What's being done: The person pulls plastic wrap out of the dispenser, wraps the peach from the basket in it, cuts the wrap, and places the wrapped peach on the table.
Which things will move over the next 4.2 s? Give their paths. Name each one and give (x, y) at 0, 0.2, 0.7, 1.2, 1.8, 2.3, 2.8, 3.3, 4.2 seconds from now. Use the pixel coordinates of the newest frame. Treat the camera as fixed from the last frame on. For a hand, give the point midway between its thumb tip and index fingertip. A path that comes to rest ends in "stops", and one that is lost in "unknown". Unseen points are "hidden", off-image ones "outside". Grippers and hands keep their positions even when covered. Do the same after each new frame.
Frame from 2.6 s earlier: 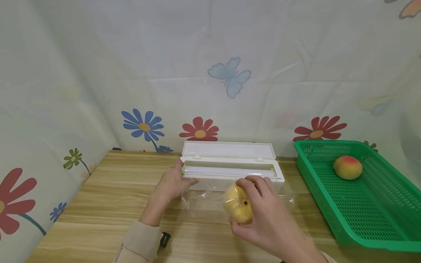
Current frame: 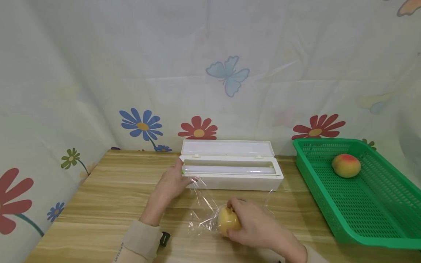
yellow and red peach: (230, 221) (229, 218) (230, 211) (230, 208) (230, 203) (230, 205) (233, 210) (235, 213) (237, 224)
right hand: (229, 217) (230, 213) (234, 203) (230, 205) (232, 202) (232, 201) (233, 208) (234, 211) (235, 220)

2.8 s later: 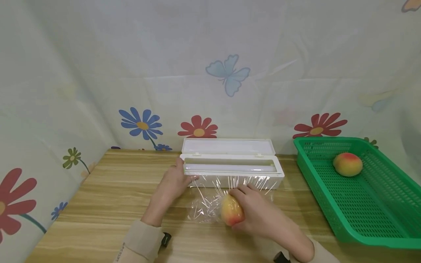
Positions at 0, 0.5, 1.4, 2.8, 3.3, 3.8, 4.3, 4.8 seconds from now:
yellow and red peach: (232, 210) (235, 213) (236, 224) (239, 246) (234, 243) (232, 237) (231, 228) (233, 218)
clear plastic wrap sheet: (222, 197) (221, 201) (222, 207) (223, 220) (227, 213) (227, 210) (227, 207) (232, 202)
left hand: (194, 167) (195, 168) (195, 169) (195, 169) (194, 168) (191, 163) (223, 200) (230, 215)
right hand: (232, 207) (233, 211) (234, 220) (232, 242) (229, 240) (232, 228) (233, 221) (235, 210)

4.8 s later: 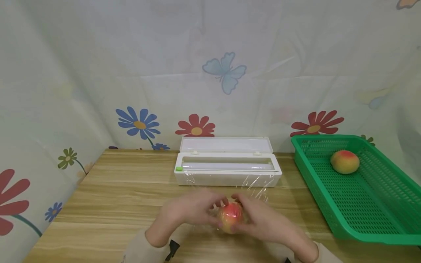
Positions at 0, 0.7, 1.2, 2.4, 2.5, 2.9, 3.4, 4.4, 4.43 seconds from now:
left hand: (228, 214) (231, 209) (232, 206) (187, 167) stops
right hand: (233, 209) (238, 207) (238, 206) (199, 170) (196, 169) (188, 171) stops

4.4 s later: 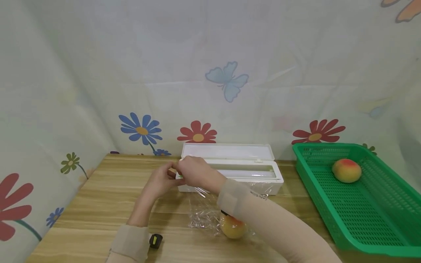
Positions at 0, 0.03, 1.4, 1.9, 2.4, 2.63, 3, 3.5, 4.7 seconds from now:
small green slide cutter: hidden hidden hidden (221, 176) (229, 176) (233, 176) (249, 176) hidden hidden
right hand: (187, 177) (187, 177) (217, 174) (225, 174) (230, 175) (237, 176) (253, 176) (257, 178) (279, 177)

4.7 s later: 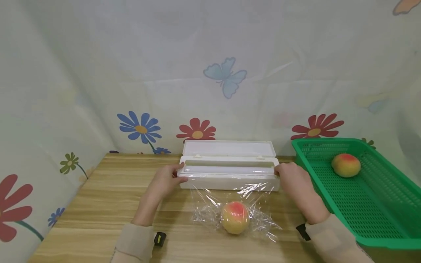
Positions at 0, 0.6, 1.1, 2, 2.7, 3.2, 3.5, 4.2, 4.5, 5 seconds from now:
yellow and red peach: (235, 218) (235, 218) (234, 217) (232, 217) (232, 220) (230, 220) (229, 217) (229, 213) (229, 212) (228, 210)
clear plastic wrap sheet: (232, 207) (232, 207) (223, 205) (223, 205) (227, 209) (229, 217) (228, 215) (228, 213) stops
left hand: (190, 169) (190, 169) (190, 170) (189, 166) (217, 202) (226, 214) (227, 213) (228, 209) (229, 208) (228, 200)
right hand: (279, 173) (242, 208) (234, 215) (234, 214) (234, 212) (232, 211) (232, 212) (236, 206) (236, 205) (231, 208)

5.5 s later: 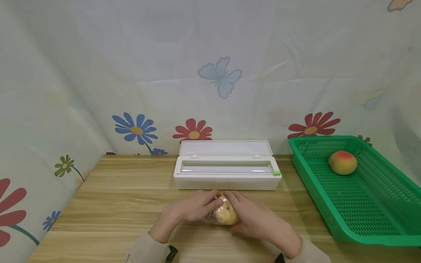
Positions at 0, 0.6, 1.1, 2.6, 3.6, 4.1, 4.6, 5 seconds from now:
yellow and red peach: (226, 210) (229, 208) (232, 203) (227, 193) (221, 188) (218, 179) (225, 182) (230, 185)
clear plastic wrap sheet: (224, 211) (225, 209) (230, 204) (227, 192) (222, 188) (223, 175) (227, 179) (230, 182)
left hand: (226, 199) (225, 194) (224, 196) (229, 184) (226, 180) (220, 172) (227, 176) (231, 181)
right hand: (229, 208) (232, 208) (235, 203) (232, 192) (231, 189) (232, 187) (236, 178) (236, 177)

